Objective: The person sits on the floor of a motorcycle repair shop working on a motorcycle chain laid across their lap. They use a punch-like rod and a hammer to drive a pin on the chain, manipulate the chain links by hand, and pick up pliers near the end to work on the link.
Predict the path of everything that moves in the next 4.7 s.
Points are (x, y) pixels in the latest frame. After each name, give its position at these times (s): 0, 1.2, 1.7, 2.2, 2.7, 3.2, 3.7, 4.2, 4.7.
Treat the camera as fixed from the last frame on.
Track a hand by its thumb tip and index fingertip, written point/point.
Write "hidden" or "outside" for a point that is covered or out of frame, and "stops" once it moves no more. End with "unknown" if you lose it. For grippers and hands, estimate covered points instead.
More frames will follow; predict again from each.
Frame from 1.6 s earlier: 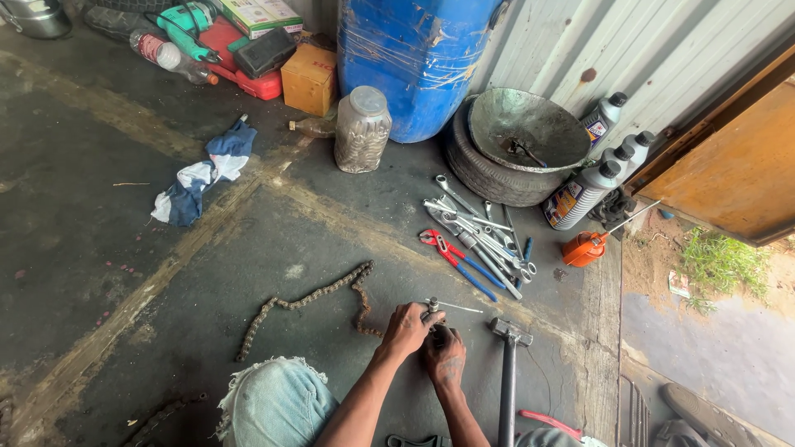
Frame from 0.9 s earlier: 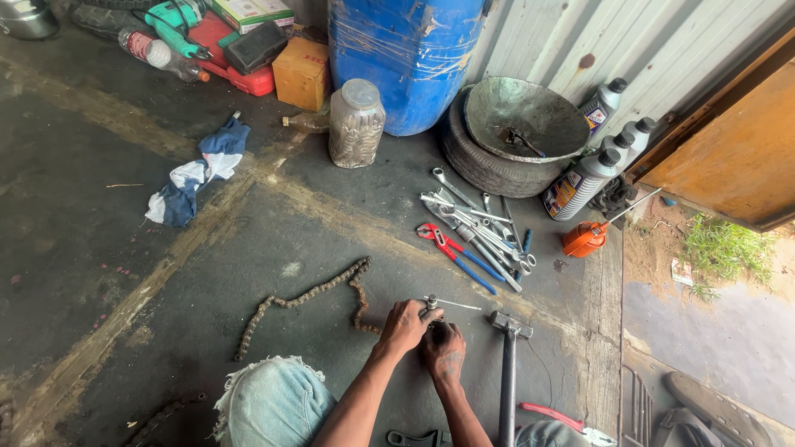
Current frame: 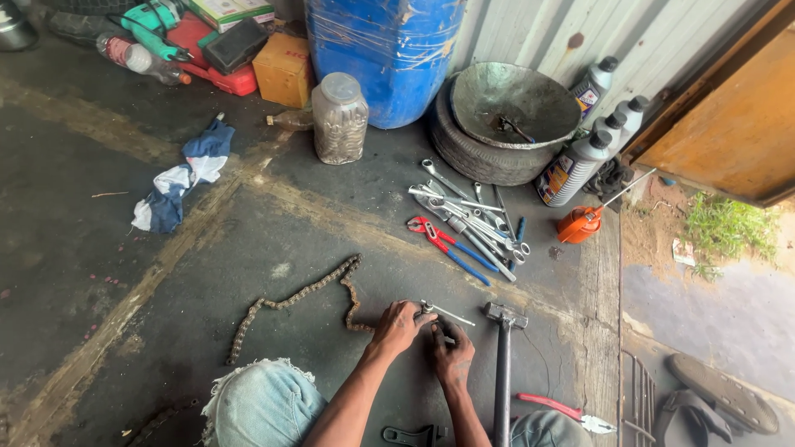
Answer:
steel hammer with dark handle: (503, 366) (500, 362) (494, 333) (448, 342) (463, 340) (460, 340) (454, 351) (445, 353) (436, 351)
left hand: (437, 315)/(416, 321) (435, 316)/(416, 314) (434, 316)/(418, 315) (434, 319)/(418, 315) (433, 315)/(416, 314) (431, 316)/(415, 315) (432, 321)/(412, 319) (427, 317)/(412, 310) (418, 309)/(408, 310)
right hand: (435, 325)/(441, 317) (488, 354)/(489, 362) (474, 358)/(501, 338) (437, 370)/(460, 337) (456, 369)/(477, 335) (452, 371)/(473, 338) (448, 368)/(463, 341) (443, 370)/(455, 342) (443, 367)/(461, 334)

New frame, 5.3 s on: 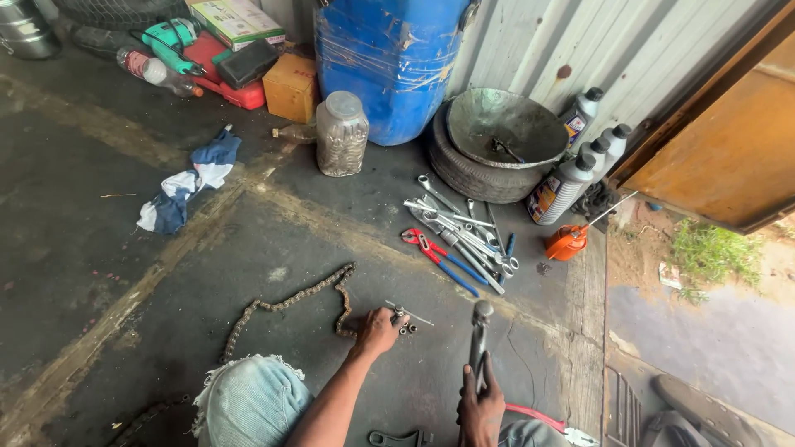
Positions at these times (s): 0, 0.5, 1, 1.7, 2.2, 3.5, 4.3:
steel hammer with dark handle: (477, 355) (472, 367) (464, 377) stops
chain pin punch tool with thin rod handle: (404, 313) (401, 305) (432, 332) (440, 356) (471, 333) (443, 332) (443, 332)
left hand: (407, 315)/(395, 319) (403, 309)/(396, 318) (430, 336)/(417, 339) (426, 371)/(423, 351) (422, 366)/(422, 353) (411, 349)/(409, 336) (433, 353)/(429, 340)
right hand: (465, 368)/(486, 351) (456, 379)/(481, 360) (441, 363)/(445, 350) (448, 362)/(444, 350) (476, 351)/(479, 333) unknown

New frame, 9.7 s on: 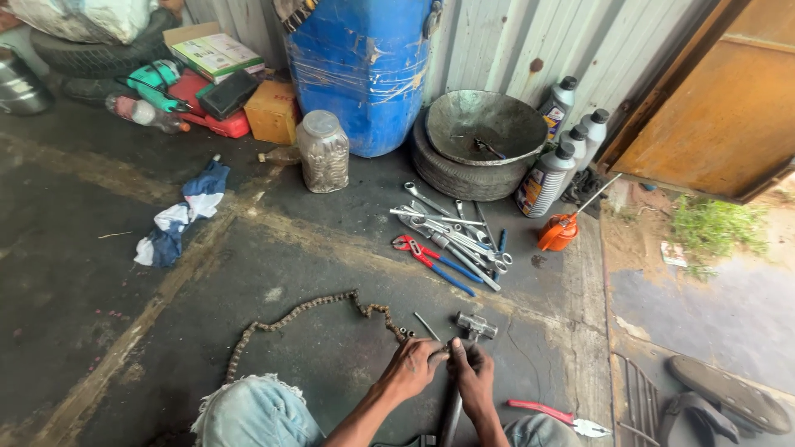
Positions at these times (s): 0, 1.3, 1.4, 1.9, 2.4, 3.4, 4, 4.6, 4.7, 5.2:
left hand: (445, 354)/(440, 352) (438, 354)/(434, 351) (437, 357)/(433, 355) (439, 356)/(436, 350) (438, 352)/(436, 346) (430, 356)/(438, 343) (439, 369)/(440, 353) (444, 370)/(439, 354) (444, 369)/(438, 355) (429, 364)/(433, 355)
right hand: (454, 343)/(447, 355) (453, 338)/(445, 350) (451, 338)/(443, 351) (451, 341)/(444, 350) (450, 347)/(446, 350) (454, 351)/(451, 352) (459, 349)/(458, 378) (461, 343)/(450, 378) (462, 344)/(452, 379) (447, 352)/(440, 369)

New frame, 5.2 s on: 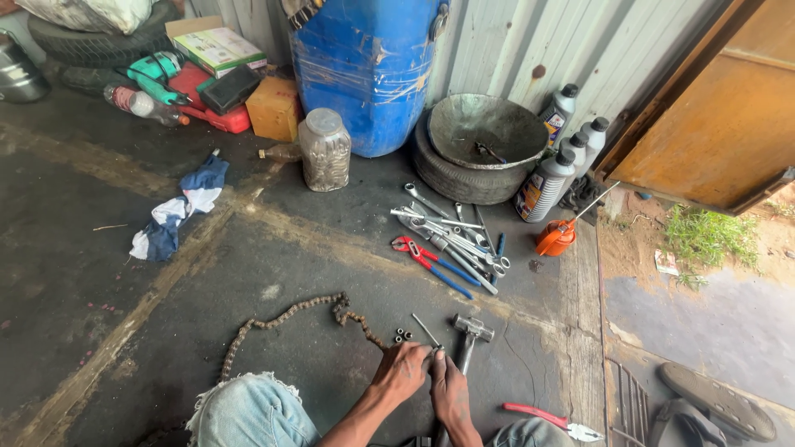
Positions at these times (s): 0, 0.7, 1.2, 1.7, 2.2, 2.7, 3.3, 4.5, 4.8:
left hand: (423, 361)/(427, 353) (426, 348)/(430, 341) (420, 368)/(442, 340) (426, 370)/(439, 344) (424, 364)/(438, 343) (436, 360)/(433, 348) (439, 362)/(438, 342) (440, 364)/(433, 348) (432, 357)/(432, 347)
right hand: (442, 350)/(434, 366) (436, 359)/(428, 354) (430, 367)/(436, 353) (431, 362)/(436, 352) (440, 359)/(443, 349) (435, 354)/(438, 343) (462, 342)/(448, 355) (454, 346)/(454, 343) (437, 362)/(450, 335)

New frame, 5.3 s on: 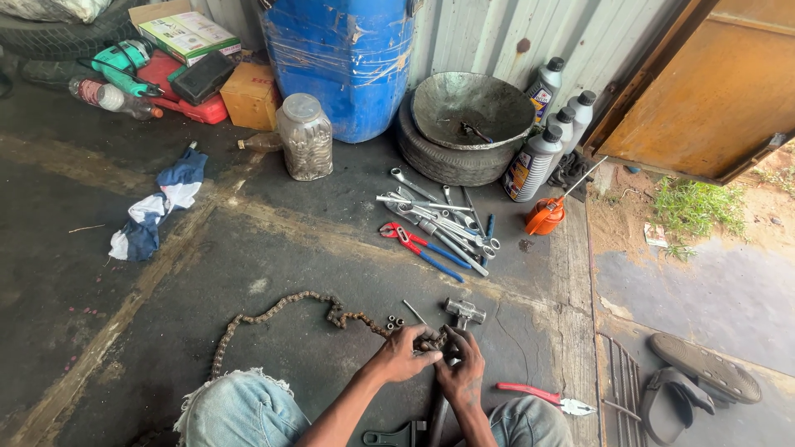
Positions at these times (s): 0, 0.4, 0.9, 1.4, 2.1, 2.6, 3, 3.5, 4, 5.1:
left hand: (438, 357)/(435, 340) (440, 357)/(425, 331) (439, 361)/(425, 339) (432, 357)/(420, 340) (430, 348)/(428, 333) (426, 347)/(423, 336) (422, 343)/(419, 336) (425, 343)/(421, 335) (428, 339)/(427, 338) (429, 340)/(425, 340)
right hand: (438, 351)/(446, 326) (437, 349)/(444, 332) (432, 357)/(437, 332) (440, 351)/(432, 337) (429, 347)/(436, 338) (436, 345)/(436, 335) (436, 348)/(435, 344) (434, 342)/(440, 333) stops

